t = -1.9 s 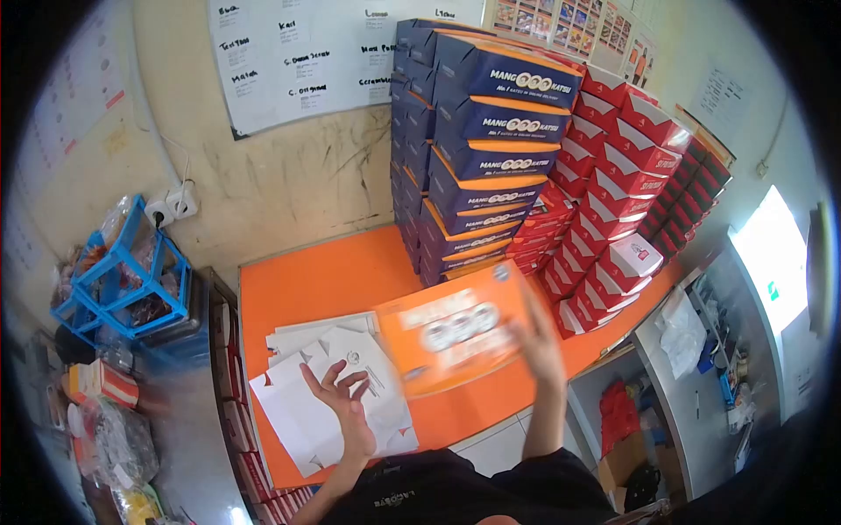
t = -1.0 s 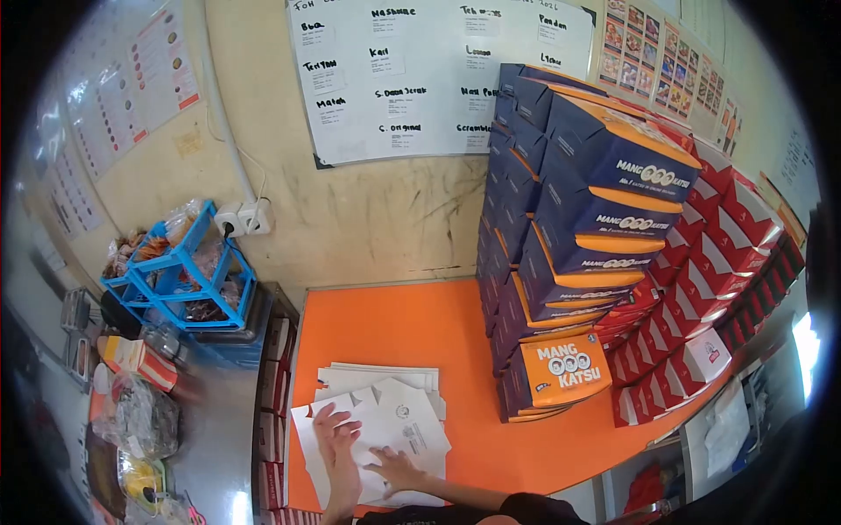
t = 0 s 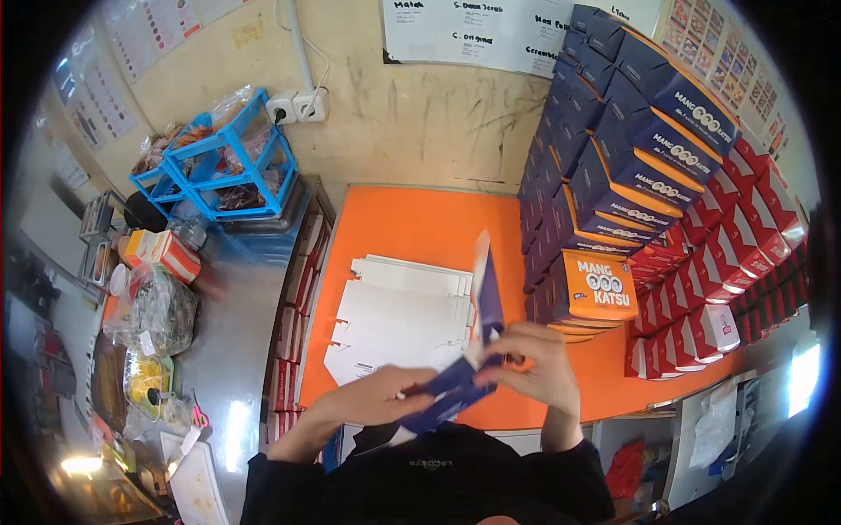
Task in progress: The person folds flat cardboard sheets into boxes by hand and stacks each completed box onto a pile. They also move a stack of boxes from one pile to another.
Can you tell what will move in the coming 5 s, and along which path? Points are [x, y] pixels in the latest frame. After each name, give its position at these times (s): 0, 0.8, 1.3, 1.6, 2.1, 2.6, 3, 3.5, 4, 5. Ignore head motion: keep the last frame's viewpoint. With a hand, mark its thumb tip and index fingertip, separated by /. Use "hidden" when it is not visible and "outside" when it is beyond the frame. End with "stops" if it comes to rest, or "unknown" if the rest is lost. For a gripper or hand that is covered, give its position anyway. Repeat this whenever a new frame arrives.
orange and navy Mang Katsu box with white inside: [460, 367] [359, 359] [431, 358] [402, 377] [411, 370] [399, 320] [369, 332] [431, 349] [435, 353] [414, 336]
left hand: [433, 410]/[446, 395] [427, 329]/[396, 296] [390, 404]/[410, 370] [404, 383]/[399, 381] [441, 380]/[445, 374] [409, 316]/[401, 296] [416, 333]/[413, 323] [449, 384]/[458, 358] [404, 381]/[411, 269] [372, 307]/[406, 301]
right hand: [484, 386]/[482, 363] [447, 348]/[447, 345] [492, 302]/[485, 295] [440, 356]/[429, 352] [454, 372]/[453, 364] [420, 376]/[446, 320] [439, 355]/[438, 350] [469, 360]/[490, 338] [494, 359]/[489, 290] [453, 373]/[448, 358]

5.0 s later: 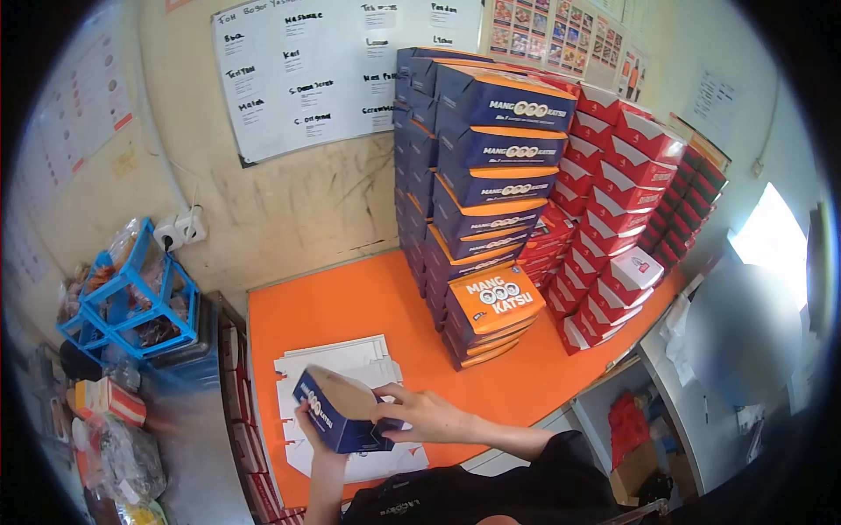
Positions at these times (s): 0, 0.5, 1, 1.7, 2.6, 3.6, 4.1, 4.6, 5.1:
orange and navy Mang Katsu box with white inside: [344, 411] [366, 398] [385, 418] [388, 445] [360, 407] [512, 278] stops
stack of flat white cardboard box sheets: [342, 387] [342, 387] [342, 387] [342, 387] [342, 387] [342, 387] [342, 415] [344, 406] [318, 411]
left hand: [299, 399]/[327, 383] [324, 393]/[372, 379] [383, 451]/[371, 416] [401, 467]/[352, 414] [363, 430]/[328, 414] [466, 337]/[417, 310] [328, 469]/[297, 459] [326, 450]/[301, 441] [319, 441]/[316, 427]
right hand: [389, 429]/[378, 418] [382, 424]/[373, 361] [386, 392]/[386, 356] [409, 486]/[390, 415] [404, 434]/[453, 372] [578, 317]/[574, 305] [403, 455]/[421, 431] [400, 445]/[428, 426] [353, 454]/[339, 435]

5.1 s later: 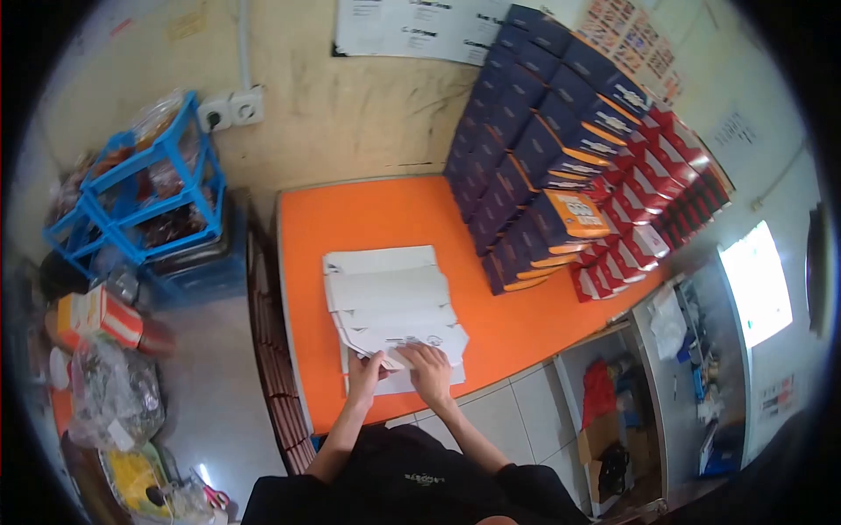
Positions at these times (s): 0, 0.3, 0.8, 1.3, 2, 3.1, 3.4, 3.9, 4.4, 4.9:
stack of flat white cardboard box sheets: [394, 312] [414, 289] [393, 364] [404, 294] [390, 330] [429, 320] [403, 330] [385, 347] [380, 354] [401, 349]
left hand: [377, 351]/[369, 337] [322, 302]/[298, 279] [316, 339]/[324, 330] [394, 361]/[392, 355] [366, 372]/[331, 347] [362, 296]/[341, 275] [411, 404]/[418, 368] [375, 403]/[375, 395] [354, 402]/[359, 395] [346, 374]/[339, 358]
right hand: [411, 365]/[403, 343] [488, 345]/[487, 333] [471, 386]/[490, 369] [491, 301]/[501, 287] [440, 369]/[452, 359] [472, 351]/[481, 340] [427, 374]/[432, 372] [409, 404]/[403, 392] [455, 399]/[453, 352] [455, 378]/[462, 363]

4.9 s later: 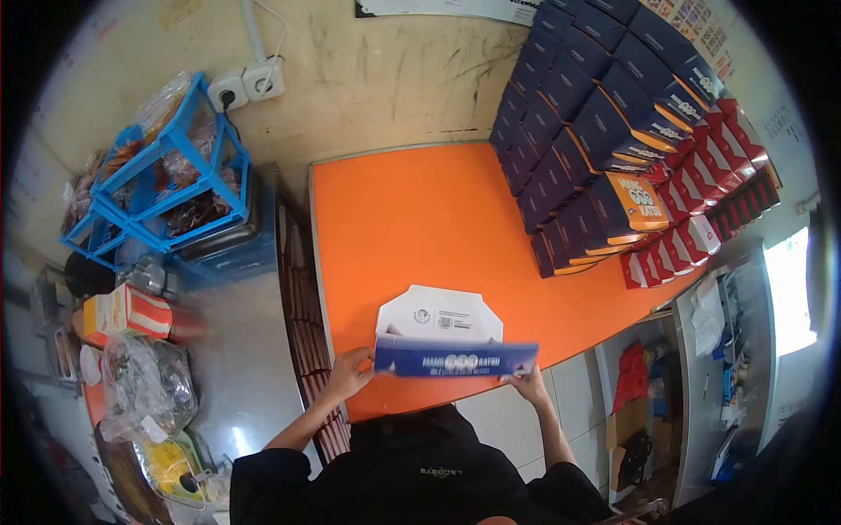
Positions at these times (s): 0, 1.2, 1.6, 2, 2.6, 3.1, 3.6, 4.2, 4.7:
stack of flat white cardboard box sheets: [444, 339] [440, 317] [441, 319] [439, 312] [436, 310] [434, 310] stops
left hand: [384, 366]/[378, 348] [430, 398]/[430, 383] [420, 390]/[424, 384] [419, 386]/[421, 382] [421, 386]/[426, 372] [424, 378]/[422, 375] [414, 372]/[414, 371] [433, 395]/[440, 388] [420, 377]/[423, 371]
right hand: [498, 371]/[506, 355] [452, 386]/[446, 379] [455, 399]/[450, 384] [453, 386]/[454, 385] [459, 388]/[451, 377] [453, 379]/[450, 376] [452, 380]/[450, 376] [455, 384]/[449, 369] [456, 375]/[451, 369]

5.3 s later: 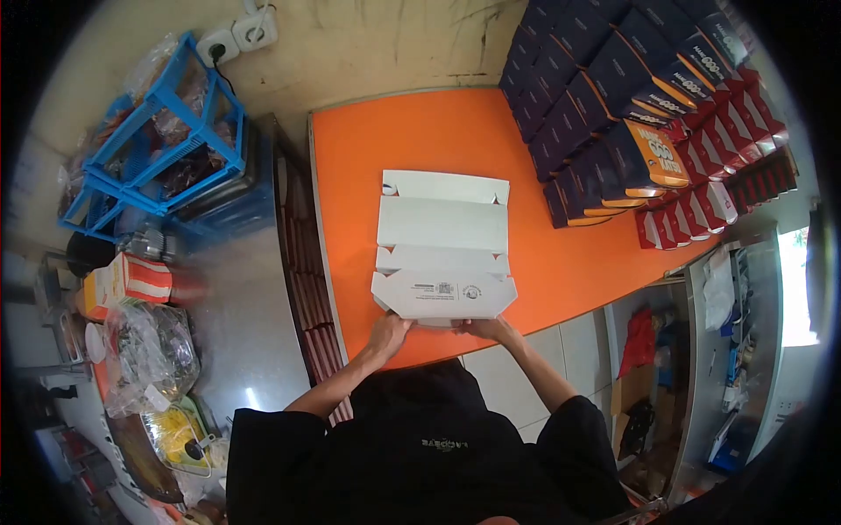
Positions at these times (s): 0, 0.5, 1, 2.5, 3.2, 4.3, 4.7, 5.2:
stack of flat white cardboard box sheets: [444, 247] [449, 228] [448, 226] [469, 269] [461, 260] [471, 263] [437, 283] [428, 284]
left hand: [408, 323]/[411, 318] [422, 306]/[423, 298] [421, 249]/[408, 241] [403, 298]/[399, 283] [405, 316]/[404, 305] [448, 300]/[452, 280] [432, 331]/[432, 325] [429, 329]/[428, 326]
right hand: [459, 324]/[457, 316] [484, 302]/[483, 288] [480, 245]/[481, 230] [529, 304]/[556, 283] [446, 314]/[434, 297] [459, 320]/[458, 296] [465, 335]/[459, 321] [494, 334]/[485, 310]

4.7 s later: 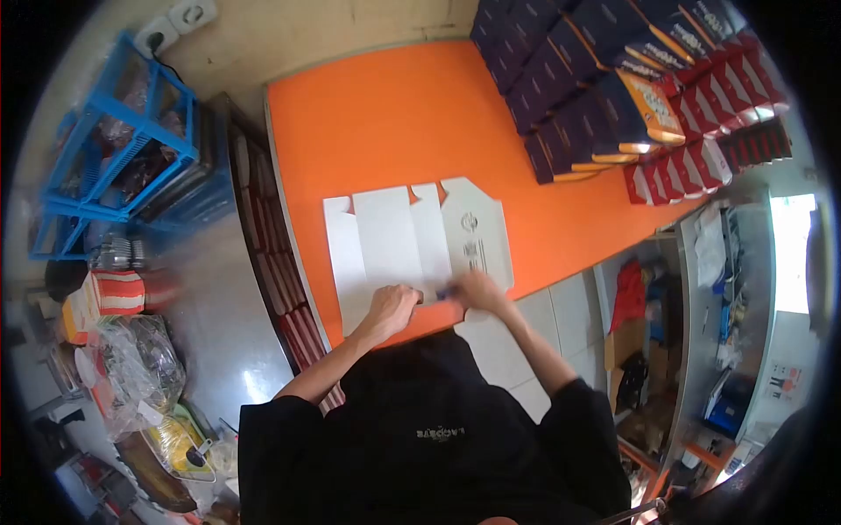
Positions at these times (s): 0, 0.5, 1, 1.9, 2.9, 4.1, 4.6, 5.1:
stack of flat white cardboard box sheets: [415, 252] [405, 255] [397, 254] [426, 276] [419, 257] [406, 232] [406, 239] [404, 248]
left hand: [414, 305]/[413, 299] [410, 305]/[409, 301] [406, 305]/[411, 302] [357, 274]/[355, 262] [336, 274]/[327, 259] [371, 278]/[363, 276] [396, 291]/[390, 262] [426, 312]/[429, 267]
right hand: [450, 306]/[443, 291] [481, 304]/[469, 278] [473, 295]/[468, 275] [473, 318]/[467, 317] [491, 264]/[518, 239] [379, 292]/[374, 264] [406, 290]/[398, 274] [458, 308]/[445, 294]

